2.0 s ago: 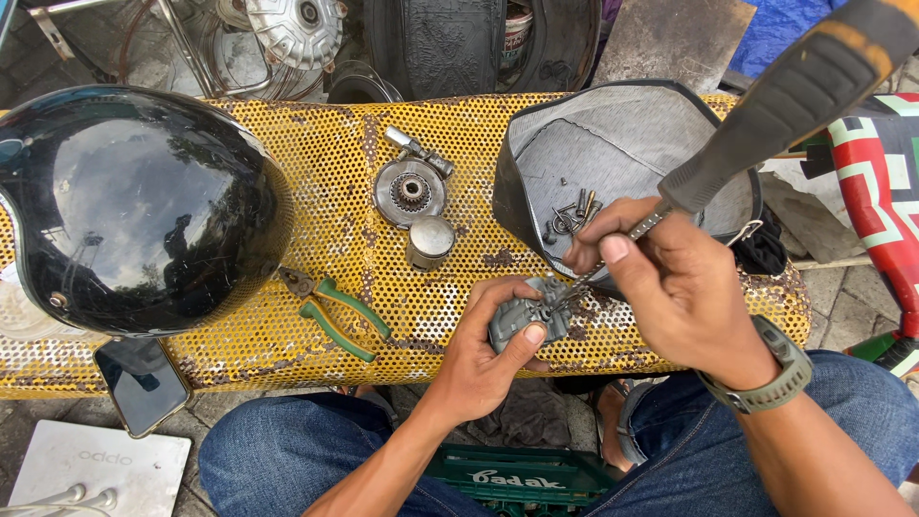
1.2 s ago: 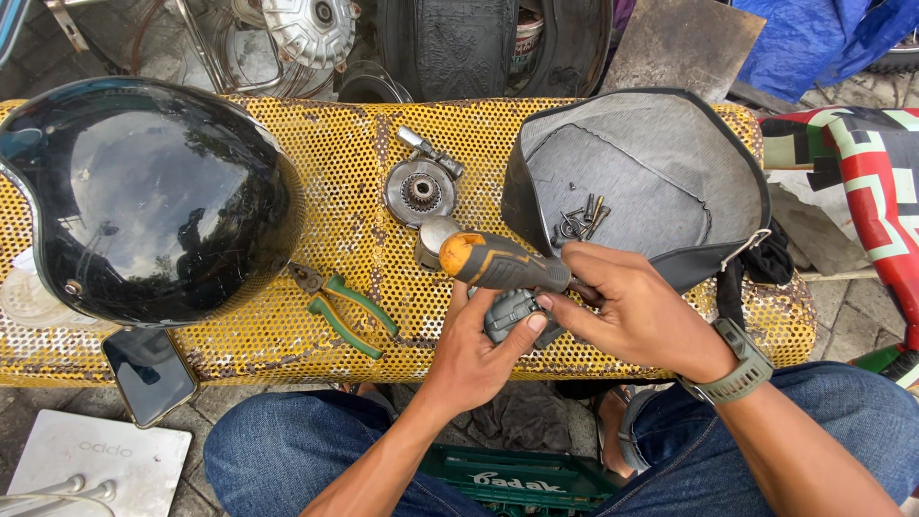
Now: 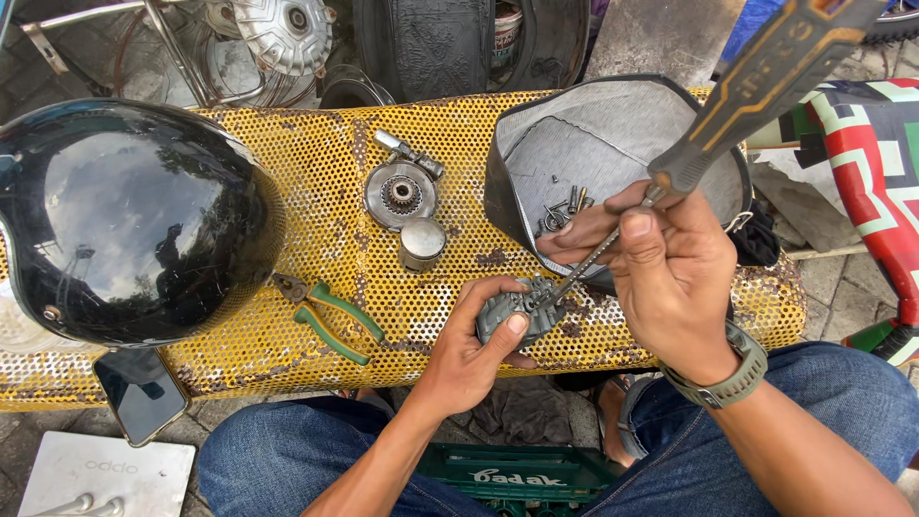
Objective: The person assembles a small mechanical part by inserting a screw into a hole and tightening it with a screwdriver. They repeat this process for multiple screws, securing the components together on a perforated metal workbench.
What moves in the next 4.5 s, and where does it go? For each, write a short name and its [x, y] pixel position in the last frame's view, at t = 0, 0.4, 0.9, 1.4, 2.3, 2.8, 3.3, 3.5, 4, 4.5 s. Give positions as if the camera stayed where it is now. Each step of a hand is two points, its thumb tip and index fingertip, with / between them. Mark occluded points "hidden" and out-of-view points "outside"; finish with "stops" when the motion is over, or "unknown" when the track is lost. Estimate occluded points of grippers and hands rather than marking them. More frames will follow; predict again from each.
grey and orange screwdriver: [696, 151] [689, 156] [679, 157] [663, 148] [649, 149] [672, 162] [657, 160] stops
right hand: [633, 220]/[617, 203] [618, 214]/[608, 207] [599, 221]/[595, 221] [584, 226]/[583, 227] [560, 251]/[567, 236] [572, 245]/[565, 229] [567, 247]/[561, 246] [564, 251]/[573, 248] [575, 237]/[568, 245] [576, 241]/[565, 238]

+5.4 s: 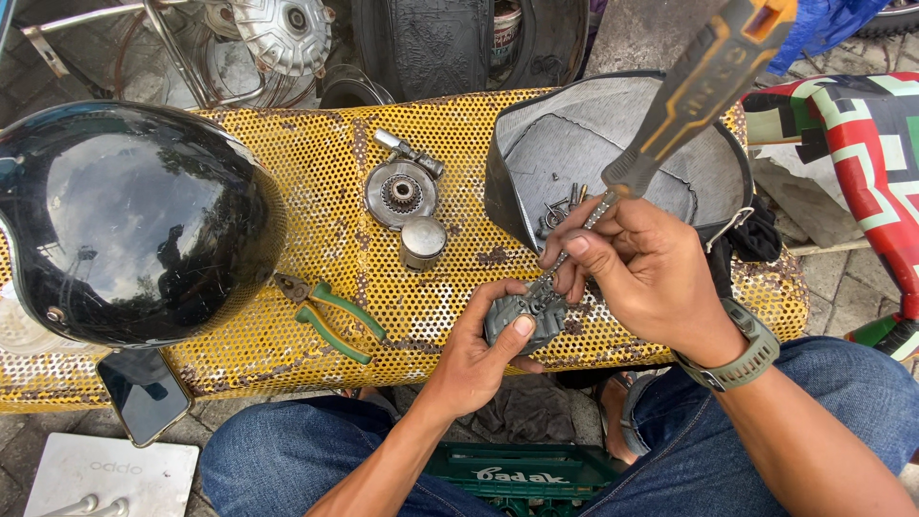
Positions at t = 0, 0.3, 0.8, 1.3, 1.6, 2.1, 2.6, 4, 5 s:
grey and orange screwdriver: [649, 152] [655, 155] [654, 160] [644, 151] [625, 148] [635, 149] [639, 155] [626, 160] [619, 155]
right hand: [569, 239]/[574, 252] [566, 241]/[574, 254] [558, 249]/[561, 256] [564, 245]/[568, 253] [561, 246]/[550, 240] [559, 249]/[562, 249] [545, 255]/[557, 254] [548, 258]/[561, 265] [554, 257]/[559, 251]

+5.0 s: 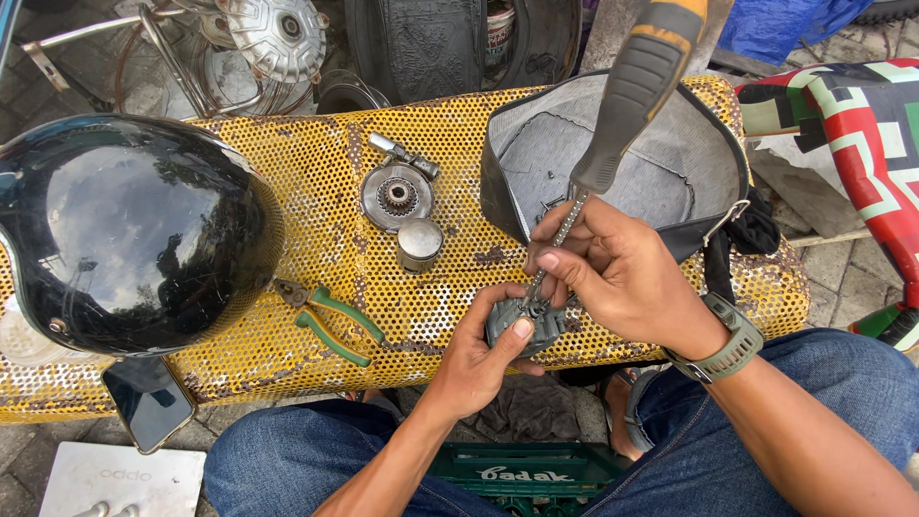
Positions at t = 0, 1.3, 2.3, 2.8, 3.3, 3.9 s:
grey and orange screwdriver: [606, 152] [604, 155] [632, 171] [636, 174] [619, 166] [640, 164]
grey metal carburetor: [526, 322] [523, 322] [521, 319] [519, 314] [514, 308] [509, 302]
right hand: [544, 256]/[551, 250] [539, 262]/[539, 256] [545, 265]/[545, 268] [540, 260]/[543, 260] [532, 272]/[561, 230] [555, 257]/[571, 228]

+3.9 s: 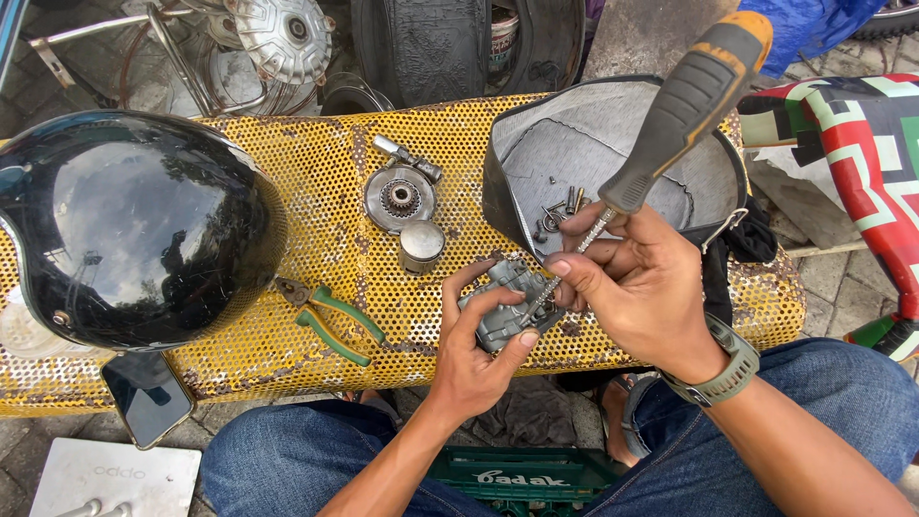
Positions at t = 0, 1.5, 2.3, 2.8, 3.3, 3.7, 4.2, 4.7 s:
grey and orange screwdriver: [642, 169] [696, 236] [702, 283] [702, 284] [702, 283] [702, 285] [697, 282] [696, 249]
grey metal carburetor: [511, 303] [475, 286] [479, 291] stops
left hand: [529, 335]/[520, 299] [497, 320]/[489, 290] [498, 321]/[492, 290] [500, 325]/[492, 291] [498, 321]/[491, 289] [498, 322]/[492, 291] [514, 332]/[496, 294] [515, 321]/[499, 289]
right hand: [557, 260]/[573, 231] [662, 267]/[625, 230] [674, 314]/[636, 278] [676, 315]/[641, 278] [674, 314]/[641, 280] [678, 317]/[639, 281] [670, 313]/[627, 281] [648, 276]/[626, 247]

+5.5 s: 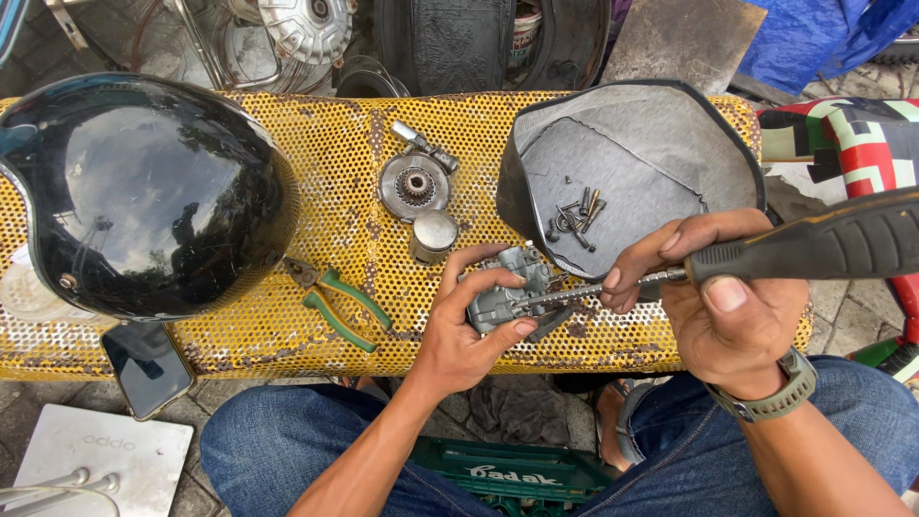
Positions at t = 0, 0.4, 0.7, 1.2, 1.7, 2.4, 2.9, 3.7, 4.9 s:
grey and orange screwdriver: [747, 258] [772, 245] [702, 150] [586, 207] [583, 204] [643, 232] [611, 294] [590, 311] [683, 192]
grey metal carburetor: [508, 289] [510, 290] [501, 284] [492, 269] [489, 270] [505, 279] [519, 299] [513, 311] [524, 312]
small metal screw: hidden hidden hidden hidden hidden hidden [533, 275] [524, 292] [531, 305]
left hand: [526, 323]/[520, 283] [526, 324]/[522, 285] [526, 318]/[505, 273] [510, 294]/[492, 262] [506, 295]/[488, 260] [516, 309]/[505, 272] [520, 319]/[516, 282] [517, 319]/[514, 279] [520, 330]/[526, 290]
right hand: [712, 284]/[676, 248] [736, 268]/[708, 229] [687, 185]/[678, 168] [594, 221]/[593, 217] [589, 220]/[593, 217] [577, 237]/[569, 226] [548, 282]/[536, 275] [534, 291]/[524, 290] [651, 228]/[622, 201]

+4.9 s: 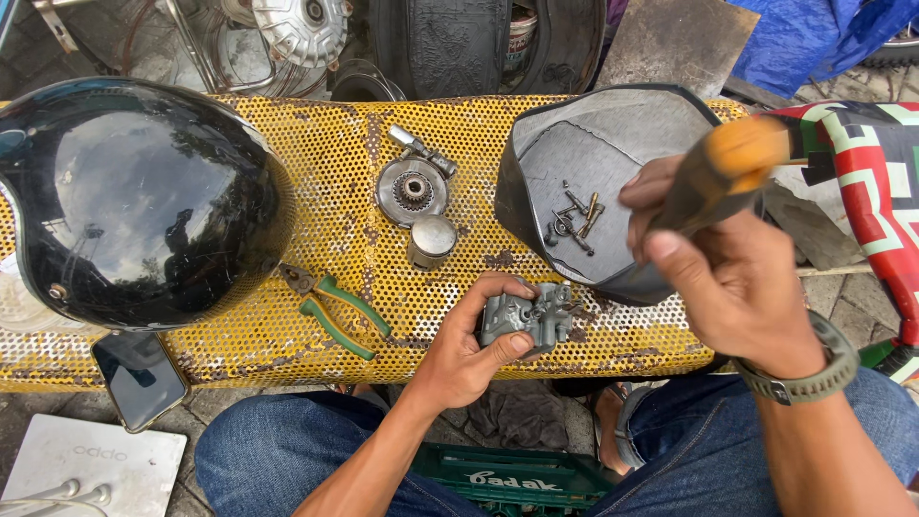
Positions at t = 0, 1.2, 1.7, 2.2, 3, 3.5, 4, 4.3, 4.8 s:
grey and orange screwdriver: [689, 198] [743, 202] [739, 205] [697, 192] [691, 186] [683, 195] [645, 240] [645, 254] [637, 260]
left hand: [523, 337]/[528, 296] [536, 341]/[539, 302] [537, 341]/[538, 302] [535, 339]/[542, 305] [536, 340]/[544, 306] [540, 345]/[549, 310] [529, 349]/[536, 317] [516, 343]/[520, 315] [521, 339]/[519, 312]
right hand: [657, 235]/[626, 207] [668, 234]/[689, 203] [651, 239]/[672, 205] [620, 254]/[610, 257] [623, 262]/[597, 243] [601, 278]/[603, 248] [582, 290]/[567, 298] [574, 294]/[566, 305] [593, 297]/[573, 289]

